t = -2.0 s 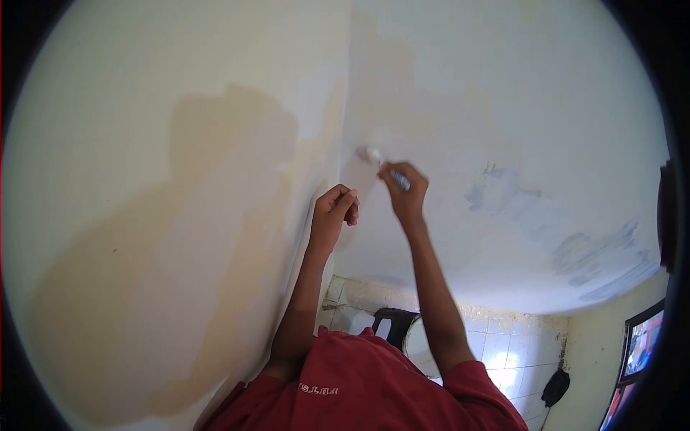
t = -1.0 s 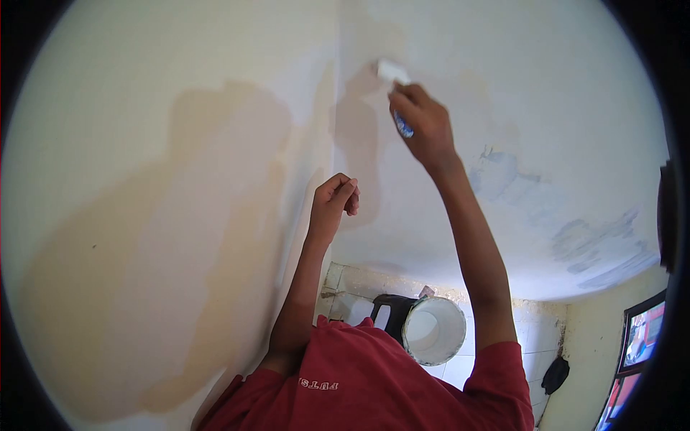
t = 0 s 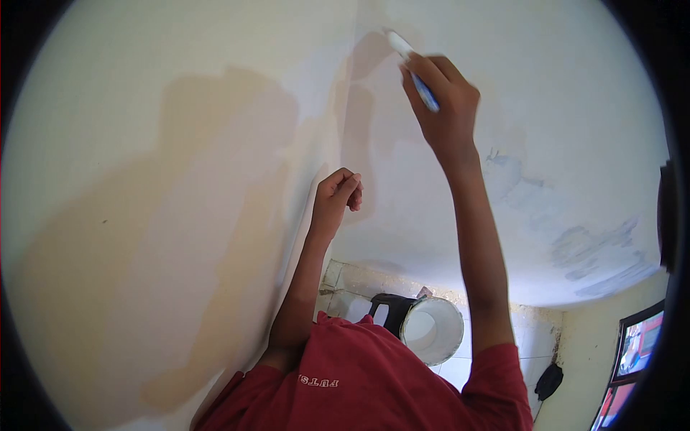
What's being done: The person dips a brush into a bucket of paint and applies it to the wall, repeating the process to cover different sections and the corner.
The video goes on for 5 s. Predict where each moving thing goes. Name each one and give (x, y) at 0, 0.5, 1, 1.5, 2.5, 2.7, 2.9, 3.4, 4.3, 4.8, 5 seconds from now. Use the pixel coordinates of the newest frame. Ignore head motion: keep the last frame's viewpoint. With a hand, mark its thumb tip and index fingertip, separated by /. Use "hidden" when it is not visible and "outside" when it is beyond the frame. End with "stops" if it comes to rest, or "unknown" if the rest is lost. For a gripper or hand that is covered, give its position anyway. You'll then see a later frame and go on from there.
paintbrush with blue and white handle: (411, 65) (410, 87) (395, 167) (403, 152) (431, 279) (415, 287) (405, 296) (391, 297) stops
left hand: (357, 174)/(357, 191) (359, 177)/(358, 192) (359, 180)/(358, 195) (361, 182)/(360, 196) (384, 214)/(377, 220) (379, 232)/(375, 237) (370, 258)/(369, 259) (372, 293)/(370, 286) stops
right hand: (404, 79)/(408, 69) (407, 105)/(408, 100) (397, 174)/(394, 165) (401, 171)/(398, 164) (437, 285)/(439, 285) (421, 290)/(423, 290) (409, 297)/(411, 297) (394, 297)/(395, 296) (388, 299)/(388, 298) stops

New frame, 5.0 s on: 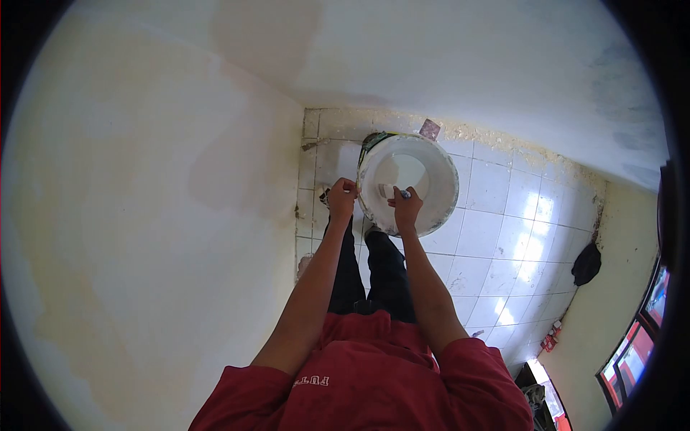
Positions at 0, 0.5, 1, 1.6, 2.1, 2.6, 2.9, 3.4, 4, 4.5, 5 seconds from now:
paintbrush with blue and white handle: (394, 193) (394, 194) (393, 204) (408, 205) (425, 246) (131, 99) (93, 36) hidden hidden hidden hidden
left hand: (359, 189)/(354, 186) (358, 190)/(353, 187) (357, 191)/(353, 188) (355, 190)/(352, 187) (336, 190)/(346, 192) (105, 98)/(118, 96) (81, 79)/(91, 75) (90, 69)/(98, 68) (78, 79)/(88, 77) (73, 84)/(82, 81) (76, 77)/(83, 75)
right hand: (395, 187)/(399, 196) (395, 190)/(398, 198) (394, 207)/(398, 204) (411, 218)/(406, 210) (426, 261)/(424, 250) (161, 127)/(119, 108) (109, 43)/(88, 40) unknown

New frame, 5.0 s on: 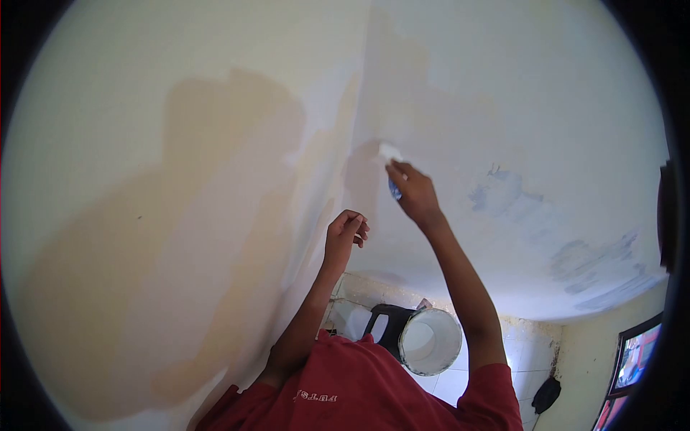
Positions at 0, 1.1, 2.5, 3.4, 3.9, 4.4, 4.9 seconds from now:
paintbrush with blue and white handle: (391, 166) (374, 179) (439, 125) (480, 145) (410, 156) (386, 126) (407, 99)
left hand: (359, 218)/(364, 222) (360, 215)/(365, 219) (362, 212)/(367, 218) (371, 213)/(375, 219) (371, 212)/(375, 218) (369, 210)/(374, 217) (374, 215)/(379, 220)
right hand: (397, 181)/(390, 165) (380, 189)/(374, 175) (438, 137)/(439, 124) (475, 156)/(479, 142) (417, 168)/(411, 154) (384, 152)/(385, 146) (403, 124)/(403, 116)

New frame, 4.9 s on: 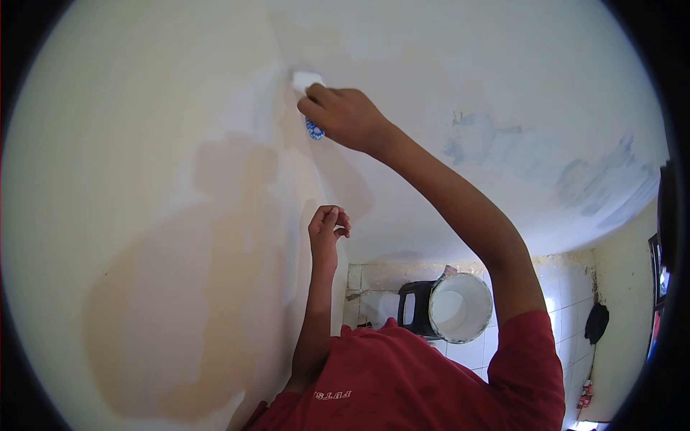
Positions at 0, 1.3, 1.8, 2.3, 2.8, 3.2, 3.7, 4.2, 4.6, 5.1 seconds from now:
paintbrush with blue and white handle: (310, 97) (346, 179) (371, 117) (400, 81) (387, 107) (360, 102) (393, 77) (416, 64) (430, 86) (422, 35)
right hand: (317, 120)/(312, 114) (350, 190)/(349, 184) (377, 142)/(370, 134) (406, 95)/(399, 84) (395, 123)/(386, 114) (375, 124)/(369, 118) (403, 100)/(398, 93) (424, 68)/(419, 57) (435, 107)/(428, 93) (425, 49)/(420, 40)

